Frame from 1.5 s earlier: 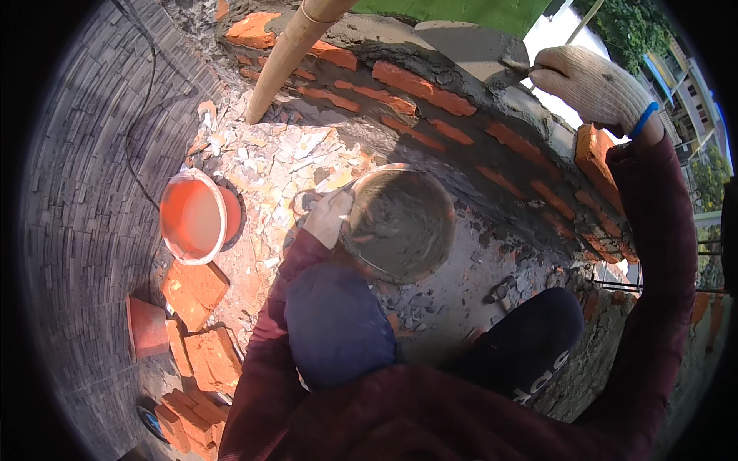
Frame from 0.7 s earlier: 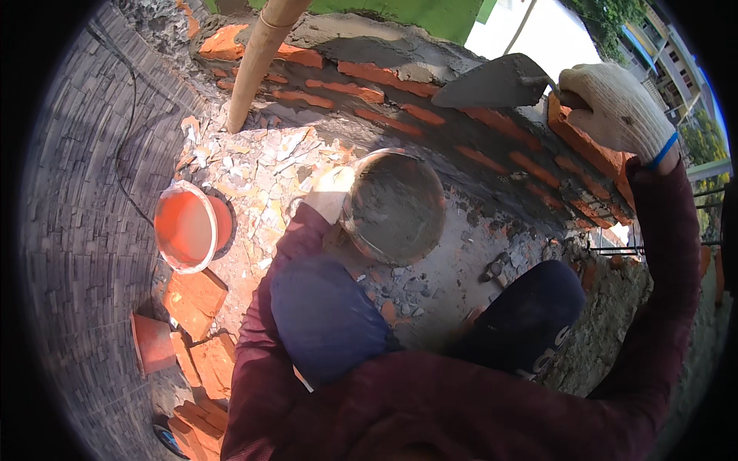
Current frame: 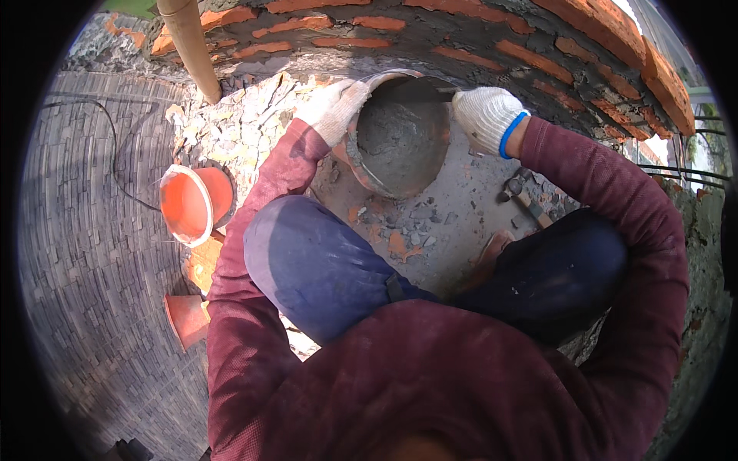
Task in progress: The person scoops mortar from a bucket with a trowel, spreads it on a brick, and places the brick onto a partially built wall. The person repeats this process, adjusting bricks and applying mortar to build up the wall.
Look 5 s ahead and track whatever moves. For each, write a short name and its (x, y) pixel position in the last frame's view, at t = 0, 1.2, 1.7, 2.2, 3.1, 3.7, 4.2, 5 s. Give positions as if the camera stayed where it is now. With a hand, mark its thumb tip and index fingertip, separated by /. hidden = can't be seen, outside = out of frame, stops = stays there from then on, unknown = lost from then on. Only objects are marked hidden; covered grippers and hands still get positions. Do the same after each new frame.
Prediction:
steel trowel with wooden handle: (427, 92) (421, 48) outside (503, 12) outside (282, 1) (452, 19) hidden
mortar bucket: (397, 135) (340, 136) stops
left hand: (352, 108)/(363, 90) (292, 306)/(295, 297) (354, 411)/(334, 377) (351, 405)/(332, 375) (348, 407)/(333, 382) (332, 408)/(323, 386) (348, 415)/(334, 393) (381, 413)/(363, 393)
right hand: (463, 132)/(465, 121) (506, 141)/(505, 141) (545, 68)/(555, 44) (490, 39)/(499, 67) (426, 1)/(384, 26) (259, 54)/(278, 61) (494, 66)/(499, 63) (440, 147)/(455, 139)

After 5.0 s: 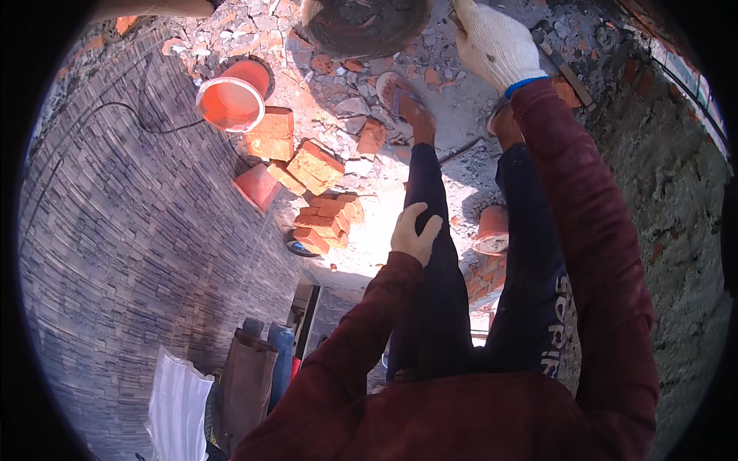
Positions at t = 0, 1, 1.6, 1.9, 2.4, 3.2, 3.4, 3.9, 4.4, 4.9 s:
steel trowel with wooden handle: hidden outside outside outside (651, 57) (665, 58) (657, 41) hidden hidden hidden
red clay brick with dark stains: (319, 163) (316, 156) (317, 136) (304, 126) hidden hidden hidden hidden hidden hidden
left hand: (437, 220)/(422, 206) (342, 154)/(317, 163) (330, 130)/(305, 147) (322, 129)/(283, 131) unknown
right hand: (456, 28)/(468, 20) (463, 31)/(476, 14) (469, 33)/(456, 23) (485, 91)/(480, 58) (579, 112)/(584, 67) (603, 118)/(606, 75) (596, 105)/(596, 63) unknown

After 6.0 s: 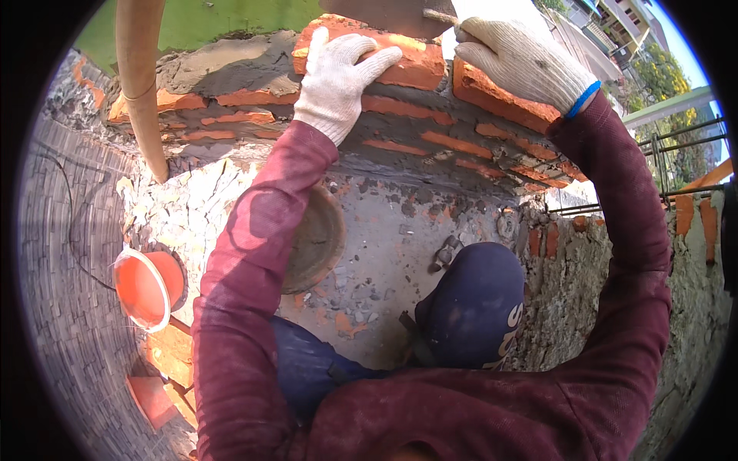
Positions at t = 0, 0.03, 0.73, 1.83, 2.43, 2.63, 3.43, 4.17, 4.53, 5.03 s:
steel trowel with wooden handle: (404, 14) (400, 13) (432, 1) hidden (469, 26) (398, 129) (460, 133) (506, 163) (525, 164) (385, 24)
red clay brick with dark stains: (375, 54) (372, 55) (374, 50) (362, 53) (367, 52) (395, 50) (377, 48) (368, 53) stops
left hand: (355, 73)/(396, 54) (354, 73)/(396, 55) (336, 78)/(374, 46) (311, 91)/(318, 47) (273, 60)/(274, 23) (369, 51)/(389, 18) (367, 72)/(390, 45) (279, 135)/(287, 98) (317, 411)/(300, 374) outside
right hand: (466, 38)/(468, 23) (465, 43)/(467, 28) (450, 33)/(453, 21) outside (471, 114)/(481, 103) (410, 185)/(422, 175) (488, 190)/(480, 174) (513, 204)/(515, 194) (549, 214)/(557, 210) (419, 40)/(408, 30)

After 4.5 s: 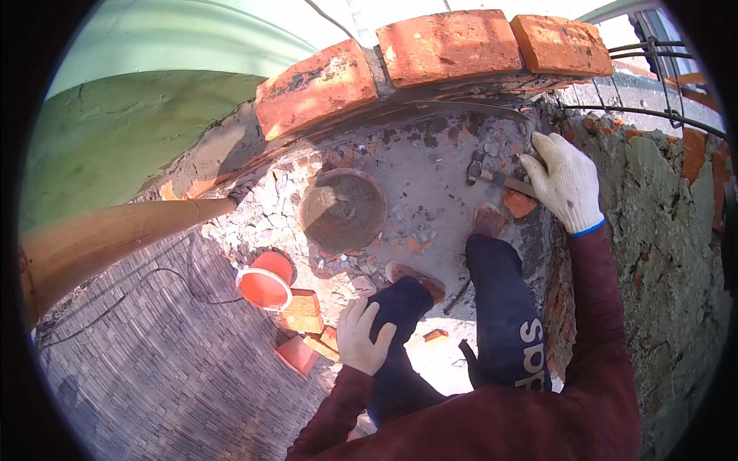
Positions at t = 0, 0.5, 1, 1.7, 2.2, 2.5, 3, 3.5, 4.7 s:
steel trowel with wooden handle: (496, 112) (309, 34) (369, 28) outside (363, 206) (333, 179) (337, 196) (341, 162) (315, 197)
red clay brick: (302, 304) (302, 304) (302, 304) (302, 304) (302, 304) (302, 304) (302, 304) (302, 304) (325, 293)
left hand: (392, 327)/(378, 308) (427, 378)/(417, 359) (452, 386)/(442, 369) (460, 372)/(454, 363) (428, 352)/(422, 337) (352, 290)/(349, 280) (312, 236)/(315, 222) (326, 368)/(322, 374) (343, 281)/(315, 294)
right hand: (528, 158)/(538, 149) (346, 31)/(332, 22) (415, 23)/(409, 25) (645, 60)/(600, 14) (403, 227)/(403, 203) (367, 180)/(353, 170) (359, 185)/(351, 180) (377, 146)/(354, 134) (365, 191)/(335, 172)

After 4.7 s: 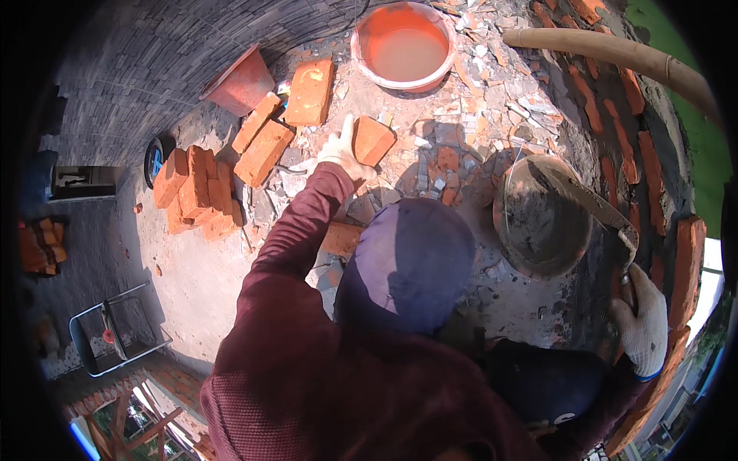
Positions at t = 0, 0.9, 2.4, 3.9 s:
steel trowel with wooden handle: (600, 213) (612, 239) (690, 383) hidden
red clay brick: (371, 141) (375, 148) (681, 141) (677, 142)
left hand: (378, 168)/(354, 119) (366, 126)/(341, 98) (672, 127)/(705, 157) (664, 142)/(685, 155)
right hand: (622, 306)/(632, 265) (607, 339)/(624, 301) (646, 406)/(658, 372) unknown

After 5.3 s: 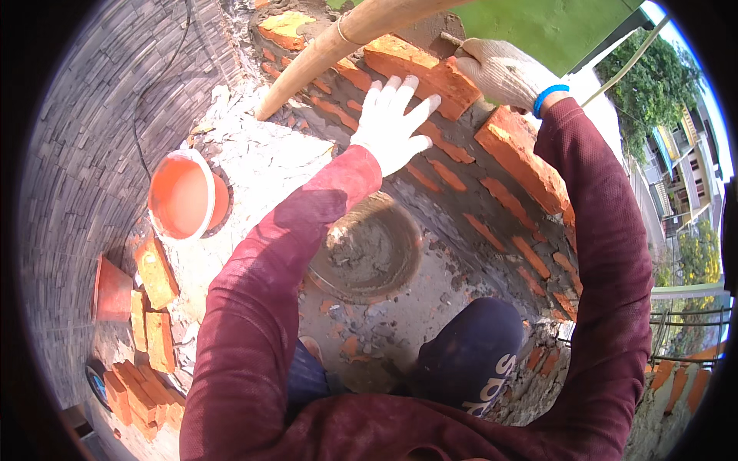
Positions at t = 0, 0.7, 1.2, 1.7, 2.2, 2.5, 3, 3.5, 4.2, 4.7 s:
steel trowel with wooden handle: (436, 32) (452, 34) (444, 144) (474, 177) (401, 225) (335, 211) (353, 209) (335, 223) (347, 220) (350, 210)
mortar bucket: (364, 247) (364, 247) (364, 247) (364, 247) (364, 247) (337, 251) (345, 247) (335, 253) (350, 248) (359, 253)
left hand: (426, 136)/(435, 97) (436, 135)/(451, 96) (320, 70)/(342, 43) (279, 150)/(285, 144) (310, 202)/(312, 190) (303, 192)/(304, 183) (317, 188)/(316, 182) (292, 199)/(294, 187) (309, 182)/(311, 169) (318, 191)/(322, 178)
right hand: (461, 46)/(465, 38) (474, 50)/(476, 48) (447, 222)/(458, 201) (476, 247)/(474, 224) (451, 258)/(447, 240) (376, 236)/(374, 226) (403, 241)/(400, 224) (372, 257)/(364, 243) (389, 252)/(385, 230) (391, 240)/(385, 223)

